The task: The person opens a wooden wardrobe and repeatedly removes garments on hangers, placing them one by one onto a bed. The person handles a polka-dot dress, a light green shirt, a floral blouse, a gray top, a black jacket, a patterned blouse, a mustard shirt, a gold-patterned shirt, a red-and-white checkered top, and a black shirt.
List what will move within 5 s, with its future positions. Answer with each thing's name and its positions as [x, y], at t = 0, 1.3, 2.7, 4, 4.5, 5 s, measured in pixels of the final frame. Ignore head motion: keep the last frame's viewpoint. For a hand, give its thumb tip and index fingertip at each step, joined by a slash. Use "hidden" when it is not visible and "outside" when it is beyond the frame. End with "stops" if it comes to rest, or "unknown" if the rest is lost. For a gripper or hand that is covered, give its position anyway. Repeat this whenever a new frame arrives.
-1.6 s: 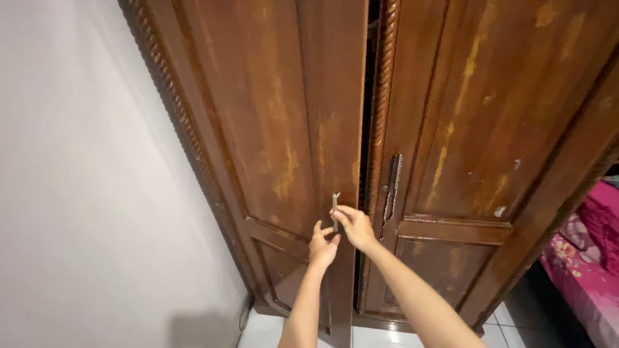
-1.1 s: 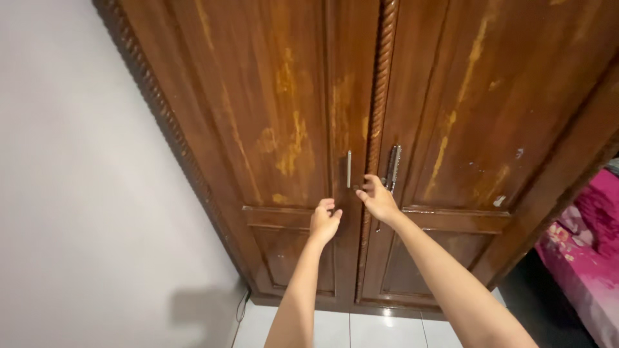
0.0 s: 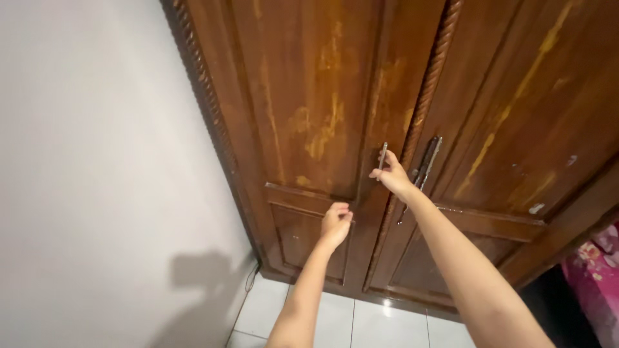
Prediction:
wooden wardrobe door with plain handle: [314, 130] outside [79, 152] [35, 28] stops
polka-dot dress on hanger: hidden hidden [223, 181] [243, 164] [237, 150] [232, 144]
left hand: [351, 212]/[346, 204] [203, 273]/[208, 268] [88, 281]/[64, 283] [259, 121]/[255, 118] [262, 116]/[266, 115] [254, 117]/[257, 116]
right hand: [372, 172]/[380, 151] [182, 325]/[188, 276] [292, 246]/[286, 236] [258, 98]/[267, 93] [258, 87]/[258, 84] [255, 76]/[252, 74]

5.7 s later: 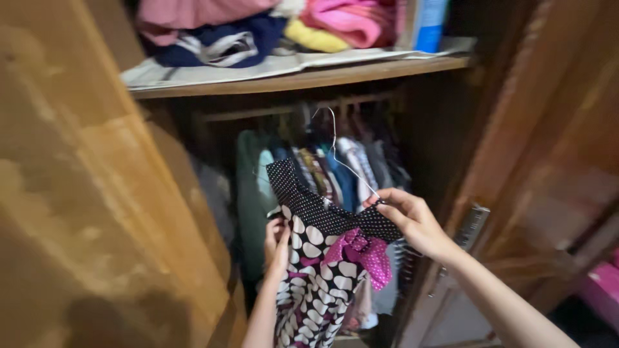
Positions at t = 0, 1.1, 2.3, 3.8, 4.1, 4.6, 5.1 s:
polka-dot dress on hanger: [324, 266] outside outside outside outside outside outside
left hand: [288, 227]/[281, 219] [531, 326]/[522, 329] outside outside outside outside [584, 270]/[567, 266]
right hand: [379, 206]/[368, 201] outside outside outside outside outside [618, 225]/[599, 226]

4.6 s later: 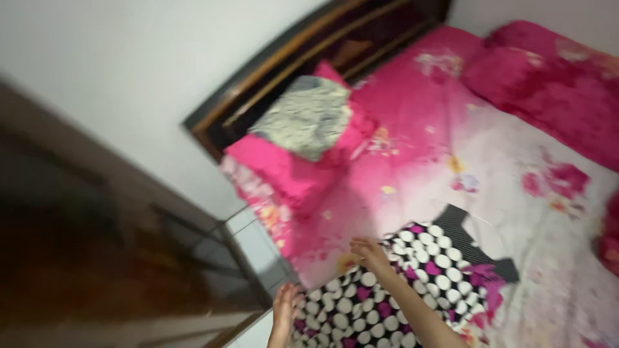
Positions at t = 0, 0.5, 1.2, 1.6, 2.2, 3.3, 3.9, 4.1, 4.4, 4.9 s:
left hand: [289, 282]/[293, 279] outside outside outside outside outside outside outside outside outside
right hand: [356, 246]/[353, 239] [239, 304]/[233, 300] outside outside outside outside outside outside outside outside

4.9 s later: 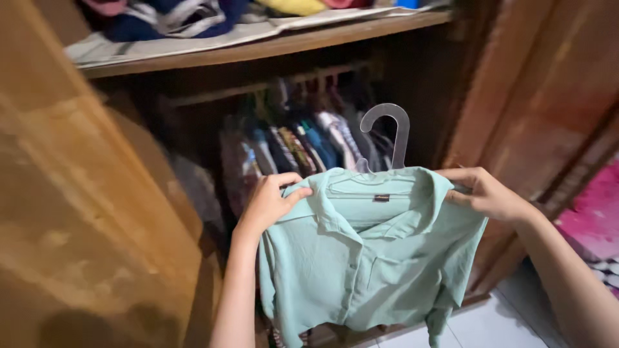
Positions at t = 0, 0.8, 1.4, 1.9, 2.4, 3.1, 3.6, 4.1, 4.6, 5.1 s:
light green shirt on hanger: [363, 251] outside outside outside outside outside outside outside outside outside
left hand: [308, 191]/[301, 186] [523, 299]/[508, 282] outside outside outside outside outside outside outside outside
right hand: [444, 196]/[425, 178] outside outside outside outside outside outside outside outside outside

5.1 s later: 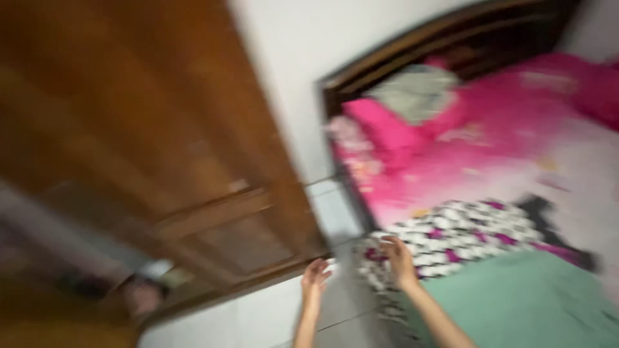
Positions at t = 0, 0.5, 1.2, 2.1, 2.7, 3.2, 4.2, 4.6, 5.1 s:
floral blouse on hanger: hidden [31, 181] [31, 181] [31, 181] [31, 138] [45, 157] [16, 219] [26, 249] outside
left hand: [319, 265]/[320, 256] [112, 325]/[120, 310] outside [13, 165]/[19, 160] [23, 137]/[8, 124] [31, 140]/[33, 135] outside outside [26, 297]/[48, 287]
right hand: [386, 244]/[383, 235] [207, 258]/[204, 255] [72, 202]/[66, 202] outside [13, 119]/[27, 99] outside [11, 164]/[22, 159] [21, 220]/[21, 203] outside

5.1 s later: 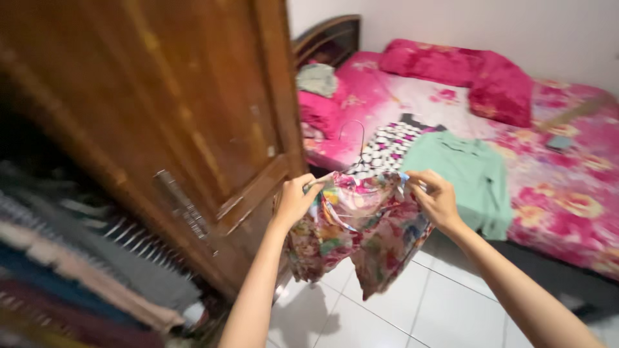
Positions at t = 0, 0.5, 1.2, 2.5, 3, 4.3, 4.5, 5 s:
floral blouse on hanger: [358, 227] [453, 239] [464, 152] [479, 148] [470, 158] [497, 103] [497, 103] hidden
left hand: [320, 186]/[315, 188] [404, 172]/[405, 168] [436, 117]/[432, 118] [436, 153]/[436, 149] [438, 170]/[432, 163] [385, 164]/[376, 165] [365, 188]/[355, 187] [286, 254]/[271, 253]
right hand: [412, 185]/[409, 175] [527, 202]/[526, 195] [532, 143]/[534, 140] [497, 161]/[497, 162] [491, 172]/[490, 167] [398, 150]/[389, 149] [371, 159]/[361, 158] [297, 186]/[284, 186]

